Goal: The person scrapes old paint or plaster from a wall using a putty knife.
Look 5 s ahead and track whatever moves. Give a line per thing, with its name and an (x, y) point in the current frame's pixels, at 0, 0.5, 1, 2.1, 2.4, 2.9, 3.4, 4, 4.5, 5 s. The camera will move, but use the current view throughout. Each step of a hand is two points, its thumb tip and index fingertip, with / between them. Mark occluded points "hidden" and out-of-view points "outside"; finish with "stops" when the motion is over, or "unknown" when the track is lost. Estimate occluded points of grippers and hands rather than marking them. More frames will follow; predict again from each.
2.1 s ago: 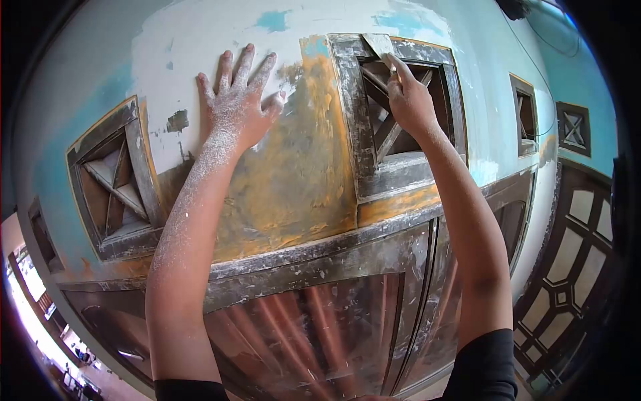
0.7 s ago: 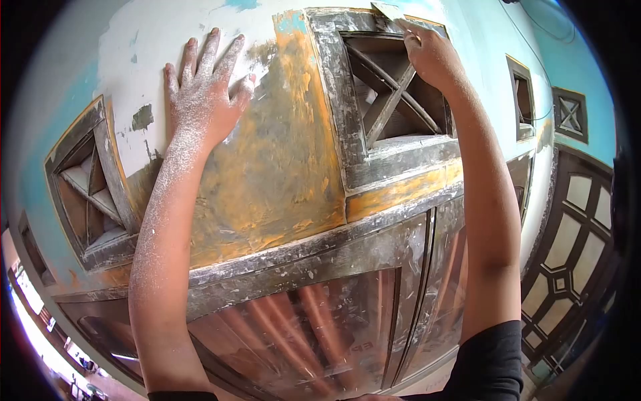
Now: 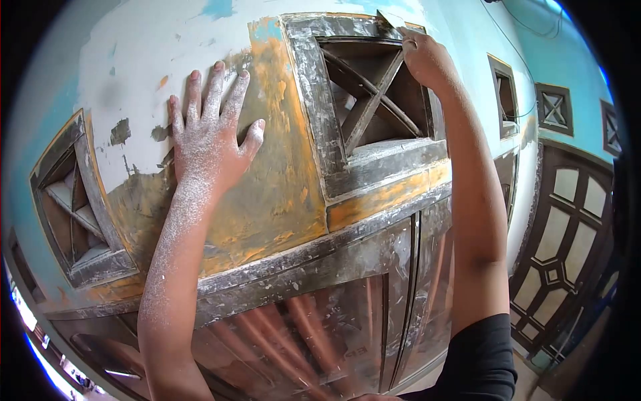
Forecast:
putty knife with yellow handle: (398, 30) (408, 26) (379, 14) (182, 22) (179, 25) (196, 97) (232, 183) (202, 246) (151, 230) (124, 230)
right hand: (405, 40)/(401, 32) (413, 31)/(409, 23) (386, 20)/(381, 8) (189, 31)/(193, 18) (175, 30)/(180, 12) (207, 124)/(202, 90) (253, 227)/(235, 181) (225, 284)/(216, 246) (213, 248)/(174, 218) (220, 160)/(207, 124)

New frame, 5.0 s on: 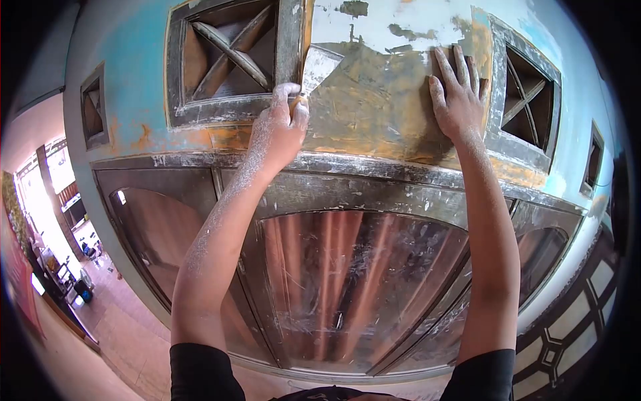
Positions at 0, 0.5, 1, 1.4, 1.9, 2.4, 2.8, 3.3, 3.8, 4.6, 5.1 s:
putty knife with yellow handle: (311, 80) (309, 76) (324, 73) (327, 58) (331, 58) (330, 55) (338, 64) (338, 49) (345, 47) (366, 50) (335, 51)
left hand: (301, 104)/(293, 92) (306, 112)/(304, 80) (326, 117)/(318, 74) (329, 98)/(323, 59) (330, 101)/(326, 61) (331, 98)/(324, 54) (337, 107)/(334, 69) (337, 82)/(331, 49) (348, 88)/(342, 45) (368, 91)/(357, 49) (339, 90)/(325, 55)

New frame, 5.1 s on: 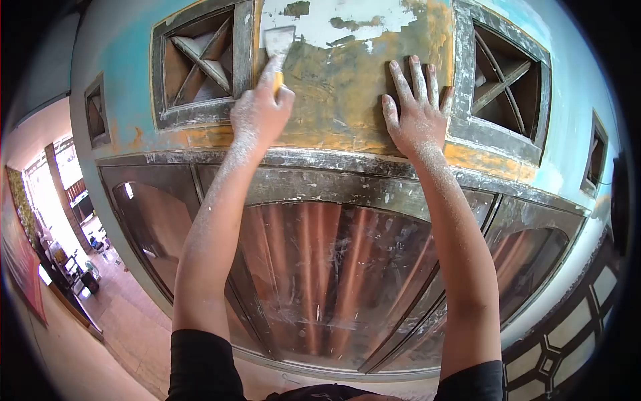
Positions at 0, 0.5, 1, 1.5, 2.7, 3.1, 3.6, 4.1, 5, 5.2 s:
putty knife with yellow handle: (278, 53) (275, 54) (272, 15) outside outside outside outside (362, 0) outside outside
left hand: (283, 89)/(272, 58) (278, 90)/(273, 57) (273, 44)/(267, 18) (268, 15)/(258, 2) outside (362, 2)/outside (361, 13)/(350, 5) (353, 6)/(360, 9) unknown

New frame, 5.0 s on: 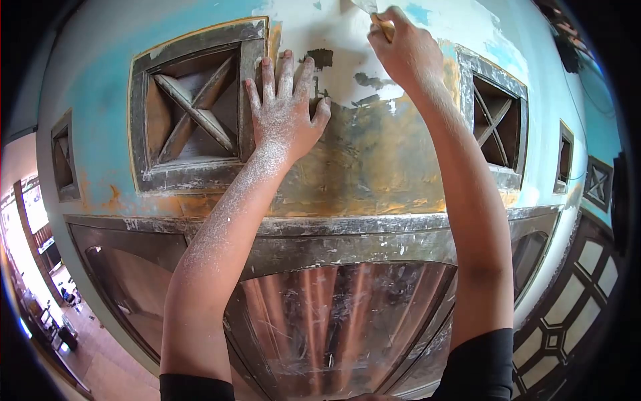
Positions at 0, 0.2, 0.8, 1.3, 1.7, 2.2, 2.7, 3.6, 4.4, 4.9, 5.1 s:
putty knife with yellow handle: (373, 13) (375, 3) outside (388, 12) outside (426, 11) outside (391, 1) outside outside outside
right hand: (371, 27)/(382, 17) (374, 14)/(385, 6) (376, 7)/outside (387, 28)/(398, 16) (401, 6)/(412, 2) (426, 23)/(435, 15) outside (388, 6)/outside outside outside outside

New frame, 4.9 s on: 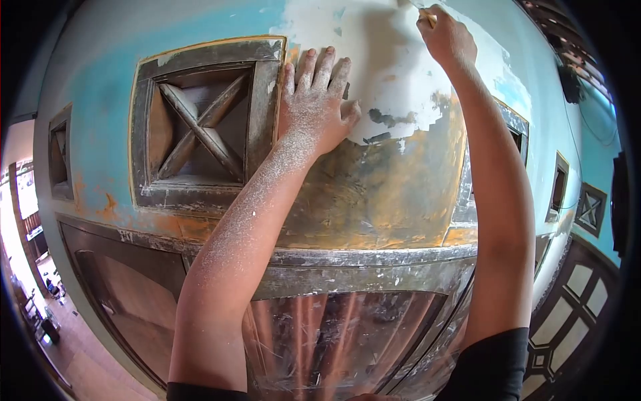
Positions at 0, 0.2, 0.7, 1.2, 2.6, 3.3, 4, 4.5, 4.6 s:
putty knife with yellow handle: (423, 12) (425, 8) (422, 34) (416, 114) (408, 175) (429, 168) (449, 109) (391, 120) (397, 123)
right hand: (424, 20)/(431, 14) (422, 12)/(429, 10) (422, 49)/(428, 38) (410, 141)/(420, 123) (401, 210)/(410, 186) (418, 199)/(431, 178) (445, 117)/(456, 107) (396, 151)/(404, 127) (399, 154)/(405, 128)

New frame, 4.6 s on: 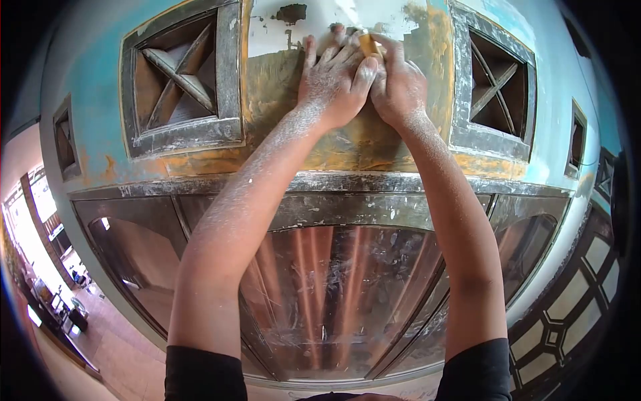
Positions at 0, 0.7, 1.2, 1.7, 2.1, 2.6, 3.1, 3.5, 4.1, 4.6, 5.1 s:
putty knife with yellow handle: (361, 32) (277, 41) (255, 78) (259, 63) (273, 76) (265, 29) (272, 9) (276, 5) outside outside outside
left hand: (374, 66)/(366, 42) (281, 67)/(261, 72) (274, 104)/(258, 124) (263, 81)/(266, 102) (277, 94)/(284, 112) (275, 12)/(271, 36) outside/(273, 19) outside/(277, 13) outside/(289, 13) outside outside/(287, 1)
right hand: (368, 62)/(371, 36) (366, 80)/(367, 49) (362, 80)/(365, 50) (373, 49)/(380, 25) (367, 58)/(379, 34) (366, 64)/(377, 38) (366, 71)/(379, 44) unknown

